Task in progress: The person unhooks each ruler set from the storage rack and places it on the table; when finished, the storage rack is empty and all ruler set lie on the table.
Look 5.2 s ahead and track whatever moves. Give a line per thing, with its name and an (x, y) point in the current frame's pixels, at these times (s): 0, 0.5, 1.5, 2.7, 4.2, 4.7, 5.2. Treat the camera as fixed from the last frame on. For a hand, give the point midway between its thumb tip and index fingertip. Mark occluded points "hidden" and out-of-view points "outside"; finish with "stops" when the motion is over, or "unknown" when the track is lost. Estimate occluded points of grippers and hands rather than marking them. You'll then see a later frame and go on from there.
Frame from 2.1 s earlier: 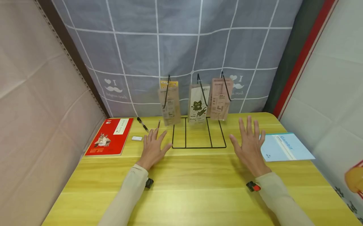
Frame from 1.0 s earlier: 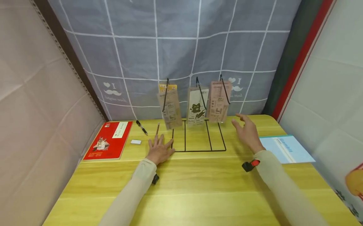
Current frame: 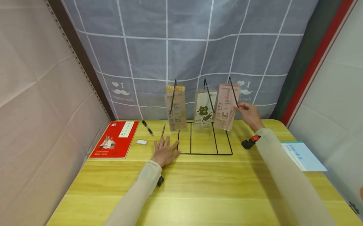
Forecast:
pink ruler set packet: (226, 107) (229, 114) (234, 134) (264, 173) (264, 184) stops
right hand: (235, 105) (238, 113) (244, 131) (275, 166) (277, 151) (252, 117) (240, 101)

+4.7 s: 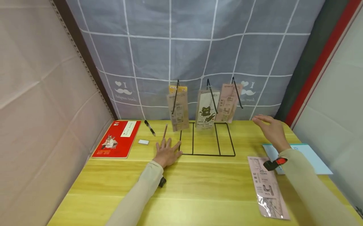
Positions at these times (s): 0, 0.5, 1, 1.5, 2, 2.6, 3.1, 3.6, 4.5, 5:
pink ruler set packet: (228, 104) (228, 104) (227, 102) (228, 107) (231, 115) (234, 124) (234, 130) (238, 138) (241, 164) (241, 179)
right hand: (255, 118) (243, 102) (236, 100) (238, 103) (242, 110) (245, 118) (245, 124) (250, 131) (252, 155) (250, 167)

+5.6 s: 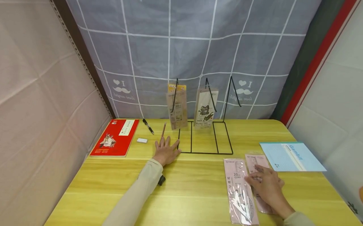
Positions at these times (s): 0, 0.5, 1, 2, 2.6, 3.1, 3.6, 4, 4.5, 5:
white ruler set packet with black cats: (206, 109) (206, 109) (206, 109) (206, 109) (206, 109) (207, 112) (209, 119) (210, 125) (212, 132) (214, 141)
right hand: (248, 180) (249, 181) (249, 173) (218, 113) (213, 108) (216, 111) (218, 116) (219, 122) (221, 128) (224, 138)

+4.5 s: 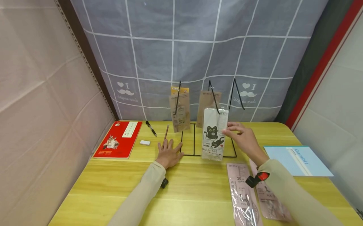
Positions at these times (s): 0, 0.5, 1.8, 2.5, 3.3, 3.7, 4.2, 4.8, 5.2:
white ruler set packet with black cats: (214, 134) (217, 144) (218, 185) (217, 195) stops
right hand: (224, 131) (226, 140) (227, 180) (226, 188) (229, 169) (229, 126) (221, 109) (215, 108) (216, 109)

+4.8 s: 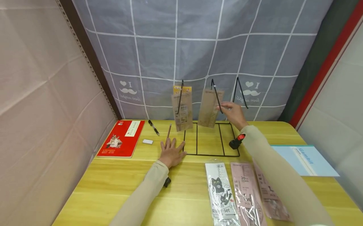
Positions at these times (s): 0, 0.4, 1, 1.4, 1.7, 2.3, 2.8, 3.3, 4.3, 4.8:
plain pale pink ruler set packet: (210, 109) (211, 110) (213, 118) (213, 121) (215, 125) (216, 134) (218, 141) (212, 154) (192, 188) (190, 193)
right hand: (218, 107) (219, 108) (222, 115) (223, 117) (225, 121) (226, 131) (228, 139) (223, 152) (200, 182) (200, 186)

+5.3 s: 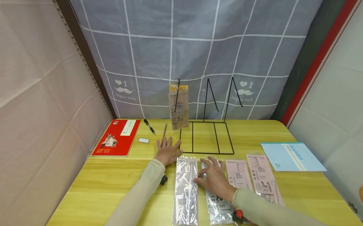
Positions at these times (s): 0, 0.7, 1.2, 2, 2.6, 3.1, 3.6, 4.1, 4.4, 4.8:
dusty pink ruler set packet: (179, 111) (179, 111) (179, 111) (179, 111) (179, 111) (179, 111) (181, 112) (182, 118) (182, 123) (181, 130)
right hand: (195, 183) (202, 168) (235, 143) (231, 148) stops

